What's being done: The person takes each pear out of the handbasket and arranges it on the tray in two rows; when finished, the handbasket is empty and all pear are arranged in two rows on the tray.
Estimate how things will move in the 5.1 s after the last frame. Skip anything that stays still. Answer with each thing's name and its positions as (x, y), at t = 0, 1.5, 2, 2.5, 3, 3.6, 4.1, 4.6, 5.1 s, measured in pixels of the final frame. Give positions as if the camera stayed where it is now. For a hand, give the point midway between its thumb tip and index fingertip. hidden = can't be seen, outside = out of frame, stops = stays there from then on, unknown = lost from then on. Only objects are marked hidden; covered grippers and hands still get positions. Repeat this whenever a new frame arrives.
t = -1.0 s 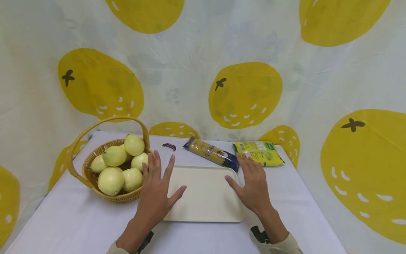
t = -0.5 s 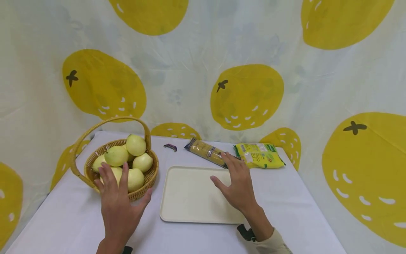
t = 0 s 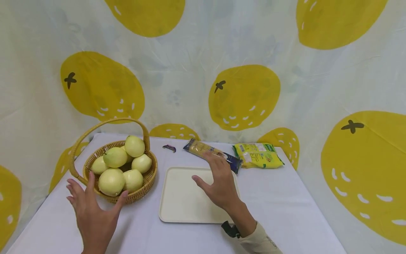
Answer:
pale yellow pear: (112, 182) (112, 182) (112, 182) (111, 183) (119, 179) (142, 170) (159, 166) (173, 168) (174, 170)
right hand: (201, 166) (130, 178) (117, 180) (111, 182) (119, 177) (143, 168) (161, 165) (174, 167) (176, 169)

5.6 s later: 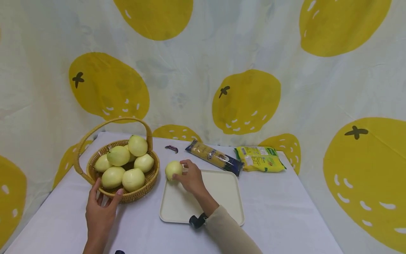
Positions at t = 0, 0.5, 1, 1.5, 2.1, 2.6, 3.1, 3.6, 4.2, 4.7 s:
right hand: (180, 170) (179, 169) (180, 168) (182, 168) (181, 168) (183, 165) (176, 158) (156, 153) (139, 146) (137, 146)

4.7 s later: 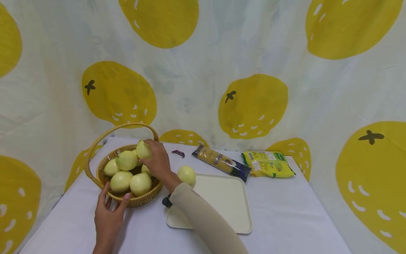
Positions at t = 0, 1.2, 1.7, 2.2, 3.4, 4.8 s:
pale yellow pear: (145, 150) (147, 153) (156, 156) (166, 159) (204, 170) (203, 178)
right hand: (144, 151) (148, 152) (158, 155) (170, 159) (208, 170) (208, 176)

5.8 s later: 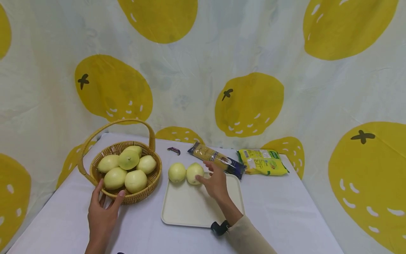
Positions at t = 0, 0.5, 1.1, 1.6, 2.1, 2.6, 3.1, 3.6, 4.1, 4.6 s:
pale yellow-green pear: (129, 159) (129, 159) (129, 159) (129, 159) (128, 160) (128, 160) (134, 161) (157, 166) (180, 164) (205, 161)
right hand: (203, 169) (184, 159) (149, 158) (133, 160) (131, 160) (132, 159) (141, 155) (162, 157) (187, 155) (215, 153)

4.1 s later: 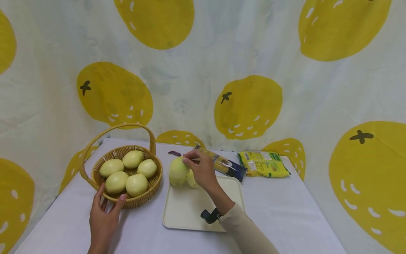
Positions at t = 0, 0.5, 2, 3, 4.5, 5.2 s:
pale yellow-green pear: (180, 167) (205, 164) (216, 182) (214, 178) stops
right hand: (186, 159) (214, 156) (222, 182) (220, 185) (162, 172) (136, 181)

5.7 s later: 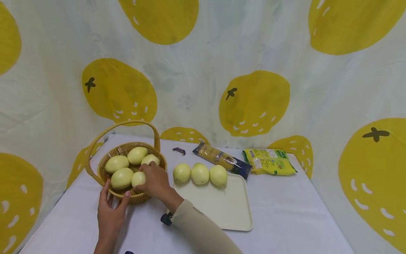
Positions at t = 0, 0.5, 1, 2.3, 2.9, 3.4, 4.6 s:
pale yellow pear: (141, 181) (140, 179) (143, 175) (190, 164) (223, 167) (236, 174) (237, 178)
right hand: (140, 182) (139, 178) (143, 172) (193, 162) (227, 164) (241, 170) (239, 169)

